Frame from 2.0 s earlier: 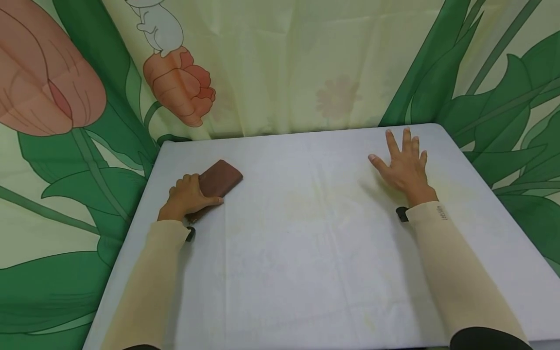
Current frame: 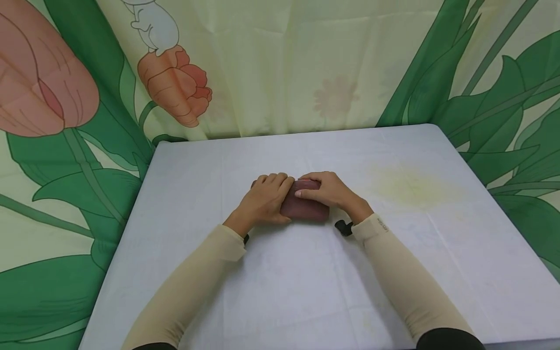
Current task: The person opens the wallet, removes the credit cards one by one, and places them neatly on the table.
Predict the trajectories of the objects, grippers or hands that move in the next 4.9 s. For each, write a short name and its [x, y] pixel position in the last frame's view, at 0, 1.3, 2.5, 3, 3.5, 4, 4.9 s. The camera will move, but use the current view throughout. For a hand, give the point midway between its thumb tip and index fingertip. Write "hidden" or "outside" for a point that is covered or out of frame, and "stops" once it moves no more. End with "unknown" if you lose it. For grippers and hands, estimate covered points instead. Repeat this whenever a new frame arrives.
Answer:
brown zip wallet: [291, 200] [299, 198] [299, 203] [299, 203] [298, 205] stops
left hand: [295, 201] [268, 209] [259, 200] [259, 191] [272, 183] [292, 184] [324, 186]
right hand: [300, 187] [311, 190] [312, 199] stops

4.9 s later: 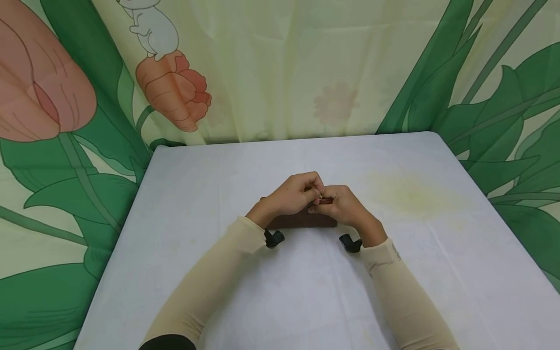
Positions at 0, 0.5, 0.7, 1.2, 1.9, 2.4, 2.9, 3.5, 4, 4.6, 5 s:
left hand: [324, 193] [326, 196] [324, 197] [298, 200] [292, 202] [283, 201] [284, 202] [324, 213] [338, 217] stops
right hand: [313, 209] [316, 203] [316, 199] [320, 191] [338, 191] [340, 195] [346, 209] stops

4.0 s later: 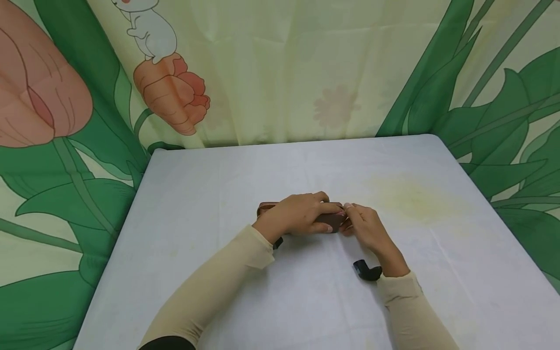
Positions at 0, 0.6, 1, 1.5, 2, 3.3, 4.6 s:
left hand: [340, 221] [339, 223] [339, 223] [341, 223] [339, 223] [286, 212] [286, 214]
right hand: [345, 212] [346, 213] [346, 213] [350, 213] [351, 216] [349, 221] [321, 218]

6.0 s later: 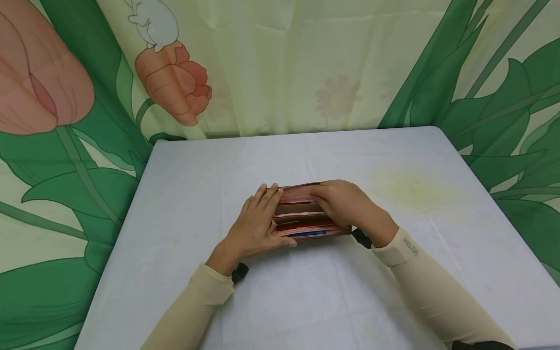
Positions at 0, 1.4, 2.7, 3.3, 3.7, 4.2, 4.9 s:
gold card with black stripe: hidden hidden [309, 176] [368, 151] [366, 163] [364, 169] [361, 172]
right hand: [315, 197] [309, 200] [324, 169] [383, 153] [382, 164] [378, 170] [379, 168]

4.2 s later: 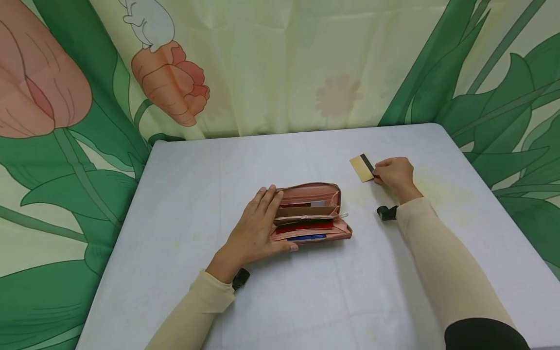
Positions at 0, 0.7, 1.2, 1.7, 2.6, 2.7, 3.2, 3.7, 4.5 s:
right hand: [378, 169] [379, 166] [371, 157] [336, 161] [306, 200] [306, 204] [305, 210] stops

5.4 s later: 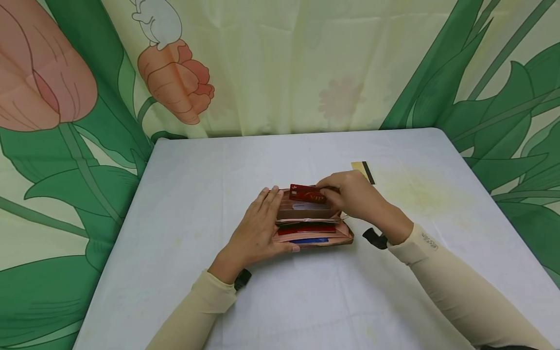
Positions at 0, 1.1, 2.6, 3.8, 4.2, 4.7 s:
red VIP card: [308, 193] [347, 165] [396, 164] [395, 169] stops
right hand: [323, 189] [365, 165] [411, 165] [414, 168] [400, 157] [360, 159]

